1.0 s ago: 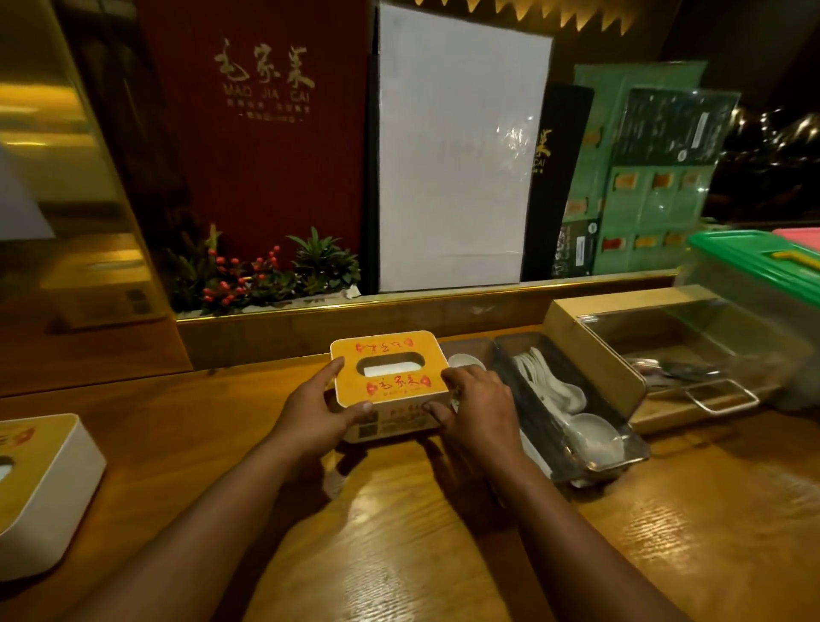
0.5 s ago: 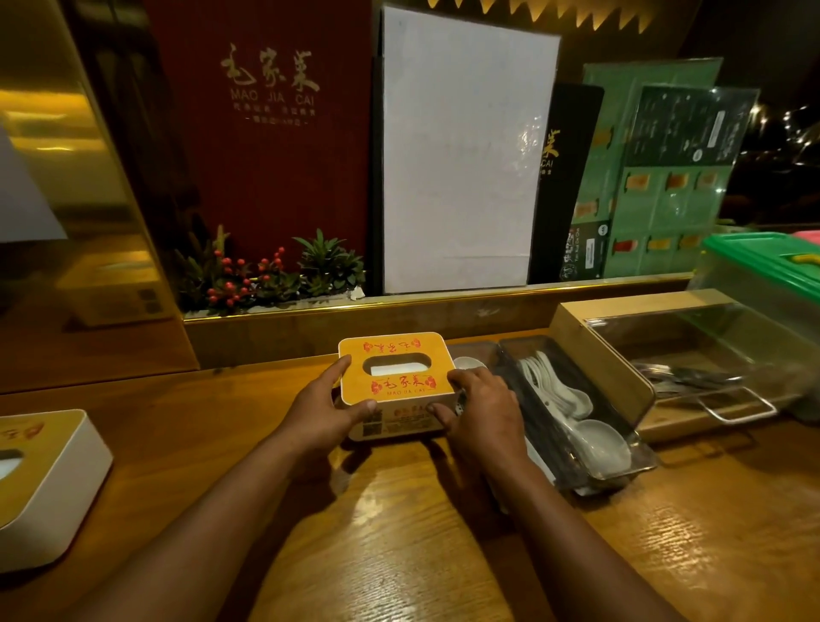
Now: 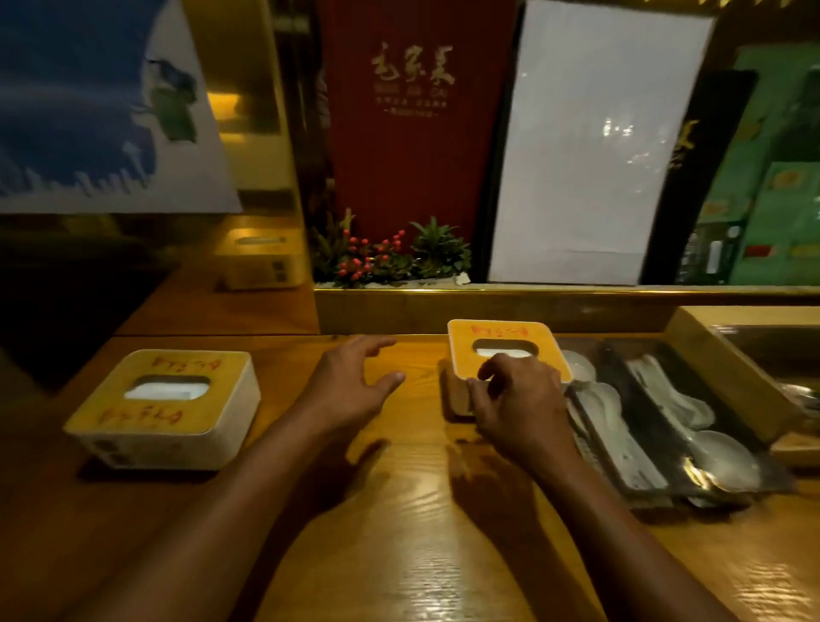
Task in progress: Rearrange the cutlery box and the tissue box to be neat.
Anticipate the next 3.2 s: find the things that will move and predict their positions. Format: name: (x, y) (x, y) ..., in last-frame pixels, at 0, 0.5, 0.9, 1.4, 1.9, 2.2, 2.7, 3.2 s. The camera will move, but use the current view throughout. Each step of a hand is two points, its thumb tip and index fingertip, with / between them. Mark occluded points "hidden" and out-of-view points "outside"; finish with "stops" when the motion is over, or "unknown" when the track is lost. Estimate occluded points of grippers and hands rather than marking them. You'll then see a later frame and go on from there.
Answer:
white tissue box with yellow lid: (169, 405) (204, 402) (257, 389) (380, 370) (402, 368) stops
left hand: (402, 372)/(394, 332) (176, 393)/(143, 350) (204, 412)/(182, 357) (333, 400)/(317, 343) (362, 393)/(347, 338) (367, 393)/(350, 338) stops
right hand: (467, 381)/(476, 378) (208, 442)/(224, 386) (246, 425)/(275, 400) (396, 394)/(417, 377) (426, 393)/(449, 372) stops

